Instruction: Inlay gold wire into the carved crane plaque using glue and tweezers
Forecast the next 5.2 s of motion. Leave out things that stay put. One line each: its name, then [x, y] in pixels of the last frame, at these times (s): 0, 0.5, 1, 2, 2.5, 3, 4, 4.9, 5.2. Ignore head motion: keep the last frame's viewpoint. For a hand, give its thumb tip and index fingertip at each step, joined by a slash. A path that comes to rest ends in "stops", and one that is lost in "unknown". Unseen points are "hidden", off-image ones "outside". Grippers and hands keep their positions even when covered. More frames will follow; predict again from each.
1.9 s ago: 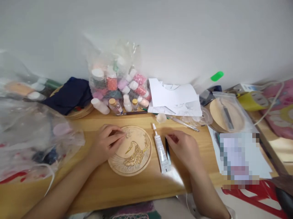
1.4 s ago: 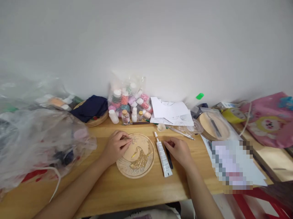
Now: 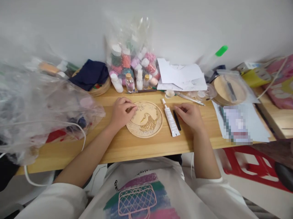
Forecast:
thin gold wire: hidden hidden hidden hidden hidden [157, 122] [162, 161] [152, 147] hidden
left hand: [136, 106]/[136, 108] [133, 104]/[135, 101] [132, 105]/[134, 103] [140, 106]/[138, 107] [141, 105]/[139, 112] [155, 123]/[155, 124] [161, 163]/[159, 166] [147, 148]/[152, 147] [141, 142]/[145, 139]
right hand: [174, 107]/[176, 113] [174, 108]/[175, 112] [166, 106]/[165, 107] [160, 103]/[157, 104] [160, 103]/[157, 104] [157, 121]/[159, 126] [167, 163]/[164, 167] [162, 154]/[161, 157] [160, 147]/[160, 150]

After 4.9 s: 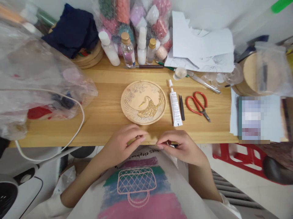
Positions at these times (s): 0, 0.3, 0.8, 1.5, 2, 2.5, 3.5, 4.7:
round wooden crane plaque: [143, 103] [143, 102] [144, 106] [149, 111] stops
thin gold wire: [148, 136] hidden hidden hidden [138, 132] [120, 128] [119, 124] [119, 125]
left hand: [143, 137]/[148, 136] [137, 130]/[143, 126] [135, 127]/[136, 129] [126, 118]/[128, 116] [139, 136]/[140, 142] [121, 131]/[120, 137] [118, 128]/[120, 131] [119, 127]/[120, 131]
right hand: [158, 145]/[157, 148] [158, 137]/[158, 140] [155, 136]/[156, 139] [143, 143]/[144, 146] [142, 141]/[141, 142] [152, 135]/[150, 125] [150, 133]/[151, 115] [154, 129]/[152, 114]

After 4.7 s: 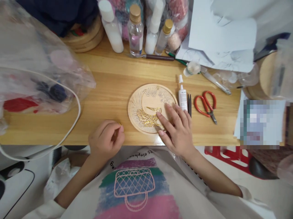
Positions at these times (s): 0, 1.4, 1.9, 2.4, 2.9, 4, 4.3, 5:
black tweezers: [190, 105] [190, 105] [190, 105] [190, 105] [190, 105] [197, 138] [174, 128] [170, 130]
right hand: [159, 130]/[157, 113] [157, 131]/[156, 113] [154, 134]/[153, 114] [156, 135]/[157, 114] [198, 100]/[200, 104] [181, 130]/[185, 116] [162, 125]/[160, 115] [159, 125]/[157, 121]

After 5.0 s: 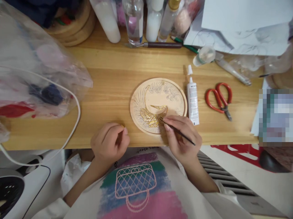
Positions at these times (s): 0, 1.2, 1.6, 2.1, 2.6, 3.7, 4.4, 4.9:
black tweezers: [179, 132] [176, 131] [177, 132] [184, 128] [228, 132] [181, 127] stops
right hand: [166, 126]/[163, 122] [165, 126]/[160, 123] [165, 126]/[161, 123] [172, 122]/[169, 119] [204, 119]/[206, 117] [168, 125]/[163, 122] stops

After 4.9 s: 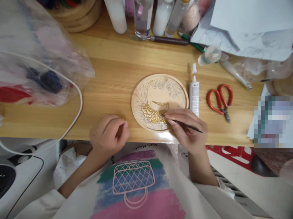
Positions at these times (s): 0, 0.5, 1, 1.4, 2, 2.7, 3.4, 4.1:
black tweezers: [182, 123] [182, 124] [188, 113] [185, 115] [184, 116] stops
left hand: [124, 122]/[126, 125] [124, 122]/[125, 125] [123, 122]/[126, 124] [133, 132]/[134, 140] [133, 133]/[133, 138] stops
right hand: [170, 122]/[166, 120] [169, 122]/[164, 119] [174, 116]/[166, 114] [173, 117]/[165, 116] [172, 117]/[165, 117] stops

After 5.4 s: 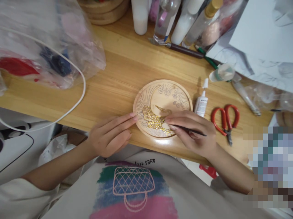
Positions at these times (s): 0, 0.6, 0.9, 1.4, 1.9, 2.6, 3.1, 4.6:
black tweezers: [185, 128] [184, 128] [185, 127] [186, 126] [186, 127] [186, 127] [186, 128] [197, 123]
left hand: [129, 134]/[128, 139] [129, 133]/[128, 138] [130, 132]/[128, 138] [129, 133]/[127, 139] [130, 133]/[129, 137] [130, 133]/[129, 137] [129, 133]/[129, 138] [139, 152]/[137, 154]
right hand: [172, 126]/[165, 124] [171, 127]/[165, 125] [172, 126]/[165, 125] [172, 126]/[165, 124] [171, 127]/[165, 125] [172, 127]/[165, 126] [171, 128]/[165, 128] [180, 118]/[176, 115]

